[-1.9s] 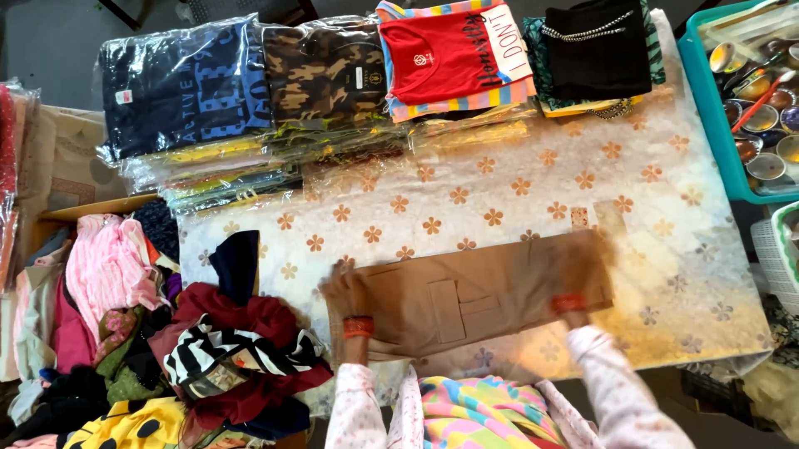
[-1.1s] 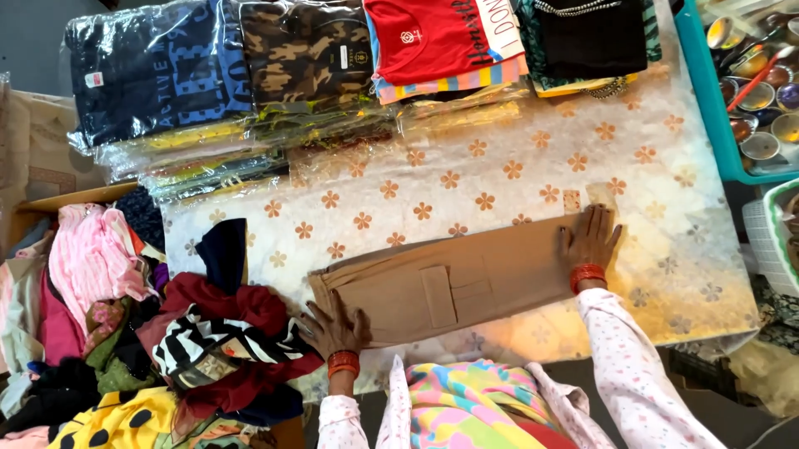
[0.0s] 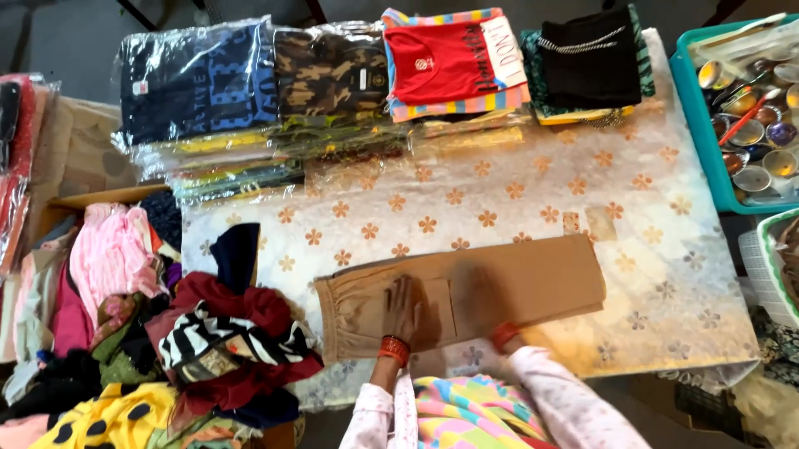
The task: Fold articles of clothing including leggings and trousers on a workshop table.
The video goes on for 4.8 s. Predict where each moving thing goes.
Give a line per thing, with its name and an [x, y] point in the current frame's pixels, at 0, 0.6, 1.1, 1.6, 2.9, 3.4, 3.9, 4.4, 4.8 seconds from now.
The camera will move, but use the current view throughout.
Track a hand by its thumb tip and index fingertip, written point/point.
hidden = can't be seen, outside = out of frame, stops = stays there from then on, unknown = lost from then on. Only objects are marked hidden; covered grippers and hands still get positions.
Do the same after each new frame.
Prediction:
tan cargo trousers: [459, 296] [459, 296] [461, 290] [463, 322] [462, 284] stops
left hand: [417, 302]/[402, 278] [363, 277]/[356, 252] [351, 282]/[345, 274] [348, 344]/[349, 335] [347, 338]/[358, 317] [358, 332]/[357, 328] [354, 323]/[354, 320] [353, 337]/[355, 334] [352, 345]/[358, 338]
right hand: [466, 301]/[472, 274] [569, 237]/[590, 214] [566, 248]/[558, 230] [569, 260]/[567, 244] [612, 298]/[598, 287] [602, 299]/[600, 297] [590, 303]/[589, 295] [605, 307]/[601, 301] [602, 311]/[600, 306]

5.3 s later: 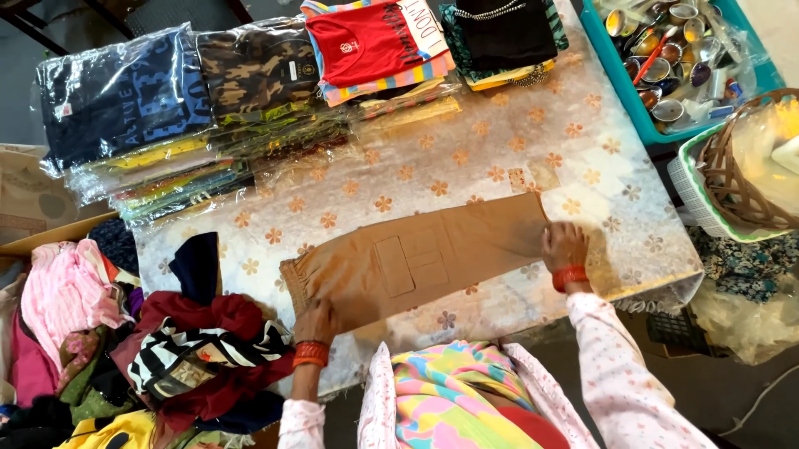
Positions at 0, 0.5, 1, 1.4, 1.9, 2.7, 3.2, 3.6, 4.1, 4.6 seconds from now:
left hand: [334, 315]/[330, 312] [352, 292]/[348, 276] [376, 286]/[366, 268] [366, 299]/[350, 278] [366, 300]/[348, 280] [317, 247]/[302, 226] [336, 247]/[315, 231] [348, 273]/[331, 250] [297, 280]/[275, 266] [385, 256]/[377, 233]
right hand: [542, 233]/[549, 225] [523, 204]/[536, 202] [435, 262]/[443, 236] [499, 212]/[511, 186] [494, 206]/[520, 184] [513, 203]/[537, 181] [474, 221]/[490, 194] [421, 252]/[426, 222] [514, 197]/[536, 174] [391, 264]/[389, 242]

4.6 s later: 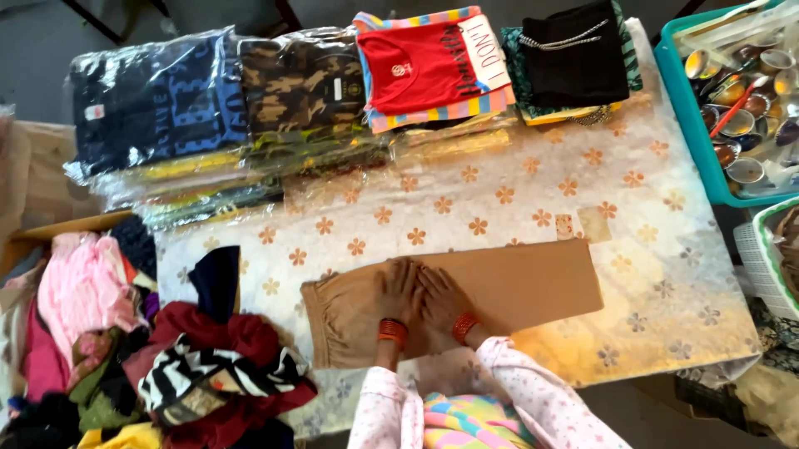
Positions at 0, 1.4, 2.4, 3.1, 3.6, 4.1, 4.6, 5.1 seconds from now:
tan cargo trousers: [449, 299] [449, 299] [448, 299] [452, 297] [460, 316] [453, 322] [457, 307] [457, 307]
left hand: [417, 288]/[411, 263] [362, 330]/[348, 306] [333, 348]/[299, 346] [327, 356]/[330, 338] [304, 354]/[302, 347] [312, 298]/[308, 296] [399, 295]/[389, 276] [367, 306]/[344, 287]
right hand: [424, 301]/[424, 277] [533, 277]/[549, 251] [573, 287]/[599, 278] [588, 294]/[582, 274] [603, 289]/[603, 276] [582, 249]/[582, 243] [487, 285]/[497, 264] [555, 247]/[572, 222]

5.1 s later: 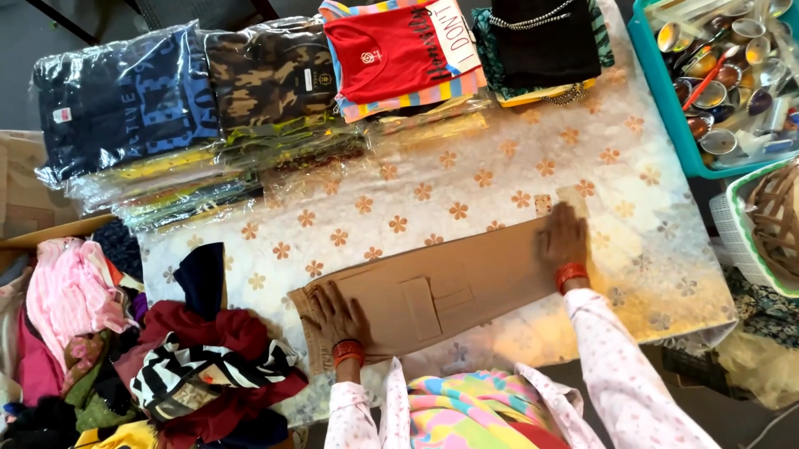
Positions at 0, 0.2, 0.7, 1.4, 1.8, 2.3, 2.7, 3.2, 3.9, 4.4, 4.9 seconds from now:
tan cargo trousers: [437, 292] [437, 292] [437, 292] [437, 292] [437, 292] [437, 292] [437, 292] [444, 290] [436, 220] [445, 270] [445, 279]
left hand: [353, 297]/[329, 279] [355, 295]/[330, 276] [430, 296]/[419, 268] [349, 271]/[338, 251] [423, 318]/[411, 291] [351, 321]/[328, 301] [333, 278]/[320, 256] [320, 289]/[317, 279] [283, 270]/[289, 267] [316, 335]/[321, 334] [370, 301]/[368, 283]
right hand: [537, 230]/[553, 204] [549, 218]/[569, 193] [435, 299]/[430, 273] [545, 201]/[568, 179] [441, 307]/[451, 273] [575, 232]/[597, 210] [541, 222]/[548, 192] [543, 225]/[543, 211] [591, 191]/[595, 190] [582, 265]/[585, 261] [534, 266]/[523, 252]

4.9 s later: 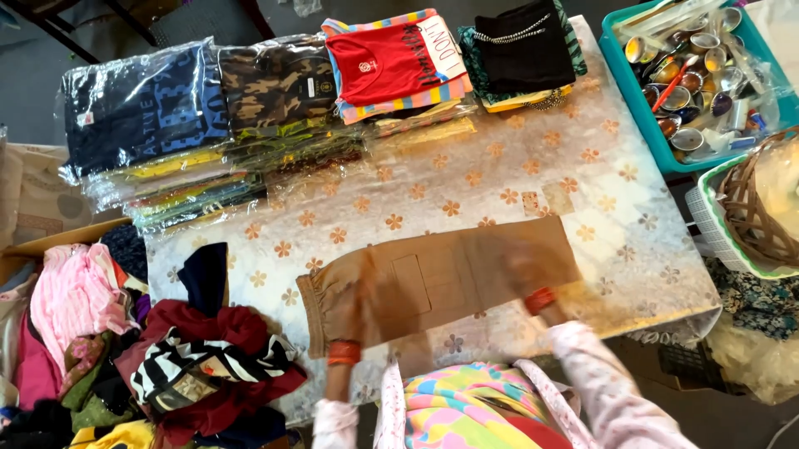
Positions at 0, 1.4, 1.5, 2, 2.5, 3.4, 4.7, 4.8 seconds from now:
left hand: [365, 304]/[364, 287] [431, 309]/[420, 284] [412, 316]/[401, 290] [376, 316]/[359, 293] [379, 317]/[363, 298] [383, 315]/[375, 299] [446, 285]/[436, 256] [433, 274]/[423, 248]
right hand: [520, 265]/[509, 252] [452, 294]/[460, 264] [490, 276]/[503, 251] [560, 247]/[584, 234] [548, 243]/[561, 243] [526, 240]/[530, 230] [465, 265]/[469, 237] [469, 252]/[478, 225]

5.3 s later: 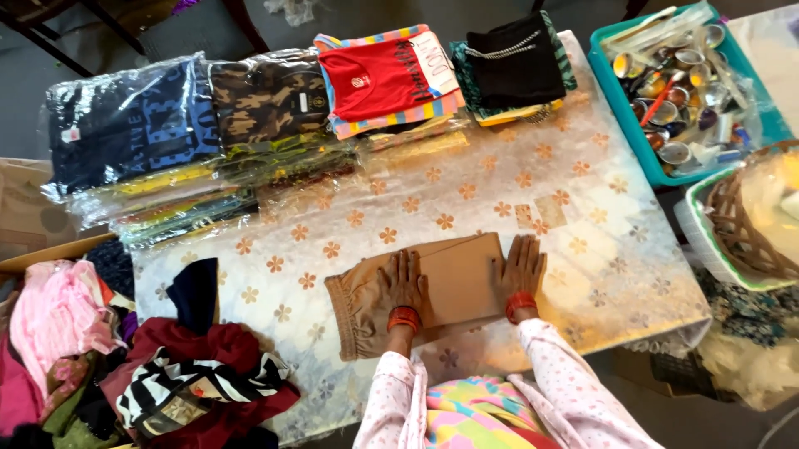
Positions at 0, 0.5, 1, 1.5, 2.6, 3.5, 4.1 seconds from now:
tan cargo trousers: [422, 294] [422, 294] [433, 291] [423, 294] [406, 310] [413, 308] [413, 308]
left hand: [423, 276]/[414, 252] [450, 294]/[433, 270] [446, 302]/[435, 286] [434, 302]/[453, 297] [371, 329]/[355, 321] [393, 291]/[383, 267] [400, 287]/[388, 264]
right hand: [495, 260]/[519, 237] [501, 293]/[523, 274] [507, 273]/[513, 274] [428, 287]/[429, 279] [428, 326]/[422, 296] [412, 278]/[419, 248] [412, 293]/[417, 261]

